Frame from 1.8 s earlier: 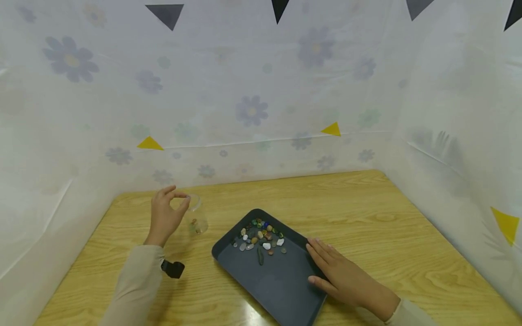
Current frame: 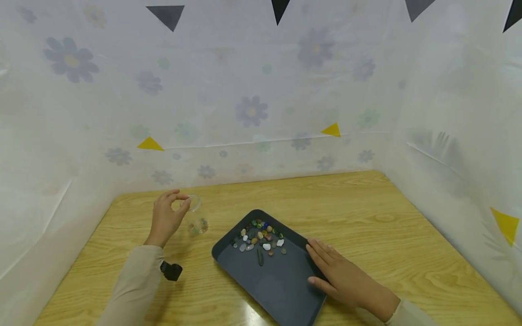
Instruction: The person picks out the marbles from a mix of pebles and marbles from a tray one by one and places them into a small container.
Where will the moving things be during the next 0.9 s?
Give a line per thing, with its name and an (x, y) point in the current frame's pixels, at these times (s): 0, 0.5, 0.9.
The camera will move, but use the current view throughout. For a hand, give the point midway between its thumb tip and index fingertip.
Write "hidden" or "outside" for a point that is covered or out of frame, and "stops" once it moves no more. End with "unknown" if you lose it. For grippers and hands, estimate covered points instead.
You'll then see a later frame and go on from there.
left hand: (191, 200) (199, 193) (235, 194)

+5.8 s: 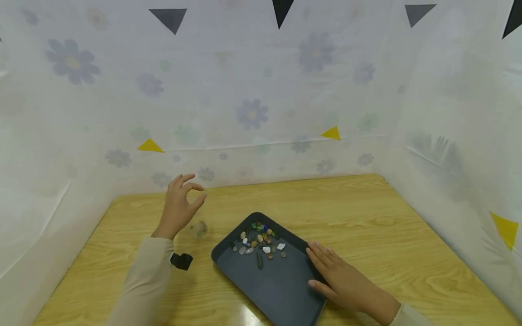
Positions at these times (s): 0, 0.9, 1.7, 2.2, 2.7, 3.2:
dark green glass marble: (205, 192) (187, 202) (188, 203) hidden hidden hidden
left hand: (206, 194) (190, 204) (190, 205) (190, 204) (207, 197) (246, 200)

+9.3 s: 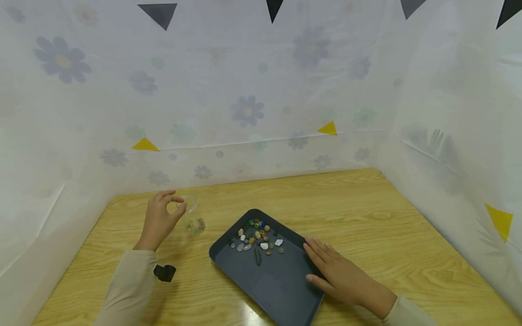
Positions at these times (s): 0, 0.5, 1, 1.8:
left hand: (187, 204) (187, 204) (188, 202) (239, 204)

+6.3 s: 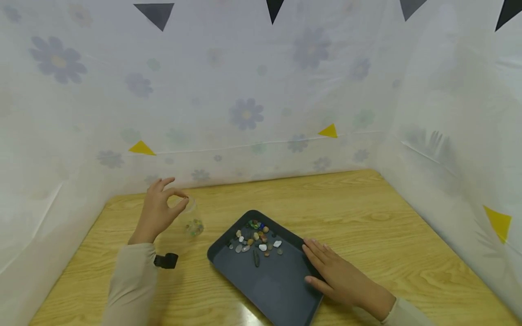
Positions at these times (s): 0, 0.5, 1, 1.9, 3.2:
left hand: (190, 200) (186, 203) (185, 204) (192, 197) (253, 217)

